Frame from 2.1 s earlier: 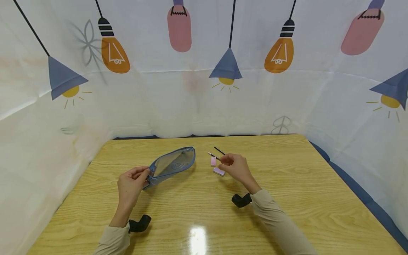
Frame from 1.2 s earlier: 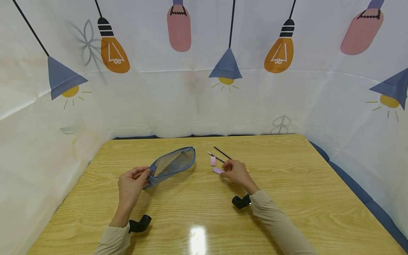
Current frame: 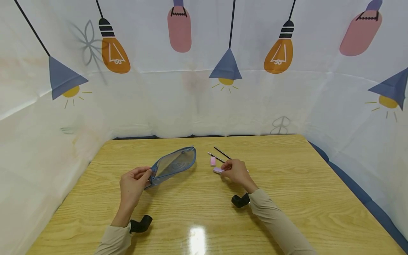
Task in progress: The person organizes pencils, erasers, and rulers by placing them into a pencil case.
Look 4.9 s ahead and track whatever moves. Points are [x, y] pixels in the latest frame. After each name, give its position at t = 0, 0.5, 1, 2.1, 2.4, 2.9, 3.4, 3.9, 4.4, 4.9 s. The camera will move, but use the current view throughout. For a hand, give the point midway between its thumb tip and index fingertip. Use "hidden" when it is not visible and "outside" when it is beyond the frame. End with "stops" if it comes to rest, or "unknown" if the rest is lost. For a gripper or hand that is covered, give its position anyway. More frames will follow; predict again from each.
purple eraser: [218, 171] [216, 168] [212, 165] [201, 160] [199, 161] [195, 162] [191, 162] [190, 162] [189, 164] [188, 166]
right hand: [222, 174] [219, 171] [216, 168] [205, 164] [203, 164] [198, 165] [194, 165] stops

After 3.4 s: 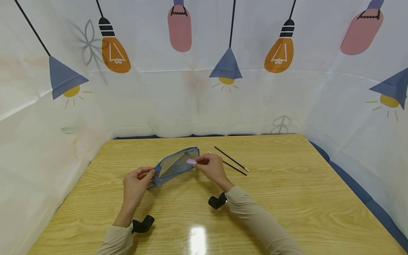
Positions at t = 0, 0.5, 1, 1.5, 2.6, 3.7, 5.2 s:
purple eraser: [191, 161] [190, 162] [189, 163] [188, 165] [179, 160] stops
right hand: [194, 165] [192, 165] [191, 166] [191, 165] [197, 158] [207, 152] [213, 161]

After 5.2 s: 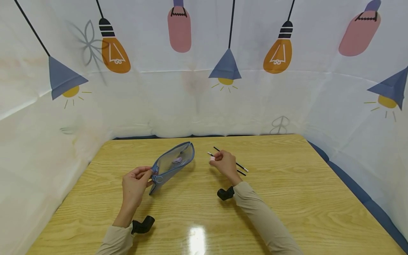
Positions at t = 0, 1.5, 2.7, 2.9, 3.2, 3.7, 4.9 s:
blue mesh pencil case: [173, 164] [173, 164] [174, 164] [174, 164] [175, 164] [178, 165] [181, 168]
purple eraser: [178, 159] [179, 160] [178, 160] [178, 160] [179, 160] [180, 161] [188, 164]
pink eraser: [212, 159] [212, 161] [212, 157] [212, 156] [212, 155] [211, 155] [200, 158]
right hand: [213, 161] [214, 165] [213, 160] [214, 159] [215, 159] [214, 159] [204, 163]

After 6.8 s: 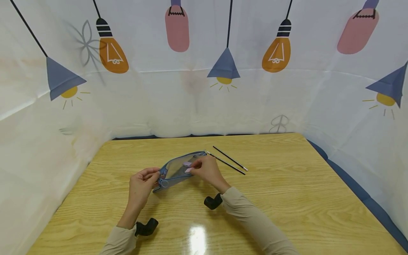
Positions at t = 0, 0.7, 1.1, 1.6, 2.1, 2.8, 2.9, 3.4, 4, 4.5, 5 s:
right hand: [189, 171] [189, 170] [191, 169] [191, 167] [191, 166] [198, 162] [200, 161] [208, 160] [215, 159] [220, 160] [221, 161]

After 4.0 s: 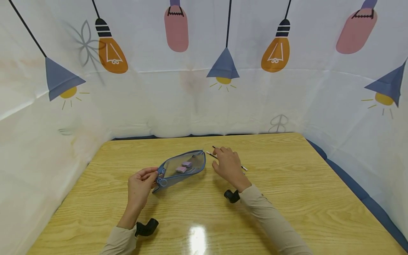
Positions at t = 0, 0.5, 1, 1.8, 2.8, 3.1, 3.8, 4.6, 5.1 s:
right hand: [214, 159] [220, 160] [221, 161] [225, 164] [226, 165] [226, 165] [226, 168] [226, 164] [226, 161]

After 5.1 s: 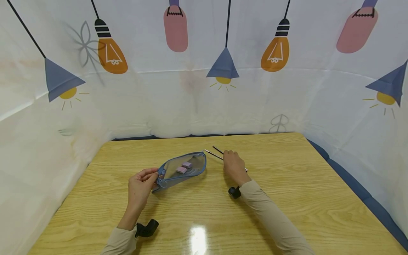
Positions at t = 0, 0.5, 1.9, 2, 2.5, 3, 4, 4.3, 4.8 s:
black pencil with white tip: [221, 159] [222, 158] [220, 151] [220, 151] [215, 151] [213, 150] [201, 157] [194, 156] [190, 165]
right hand: [226, 161] [227, 160] [223, 155] [222, 154] [215, 152] [213, 152] [199, 159] [195, 162] [192, 168]

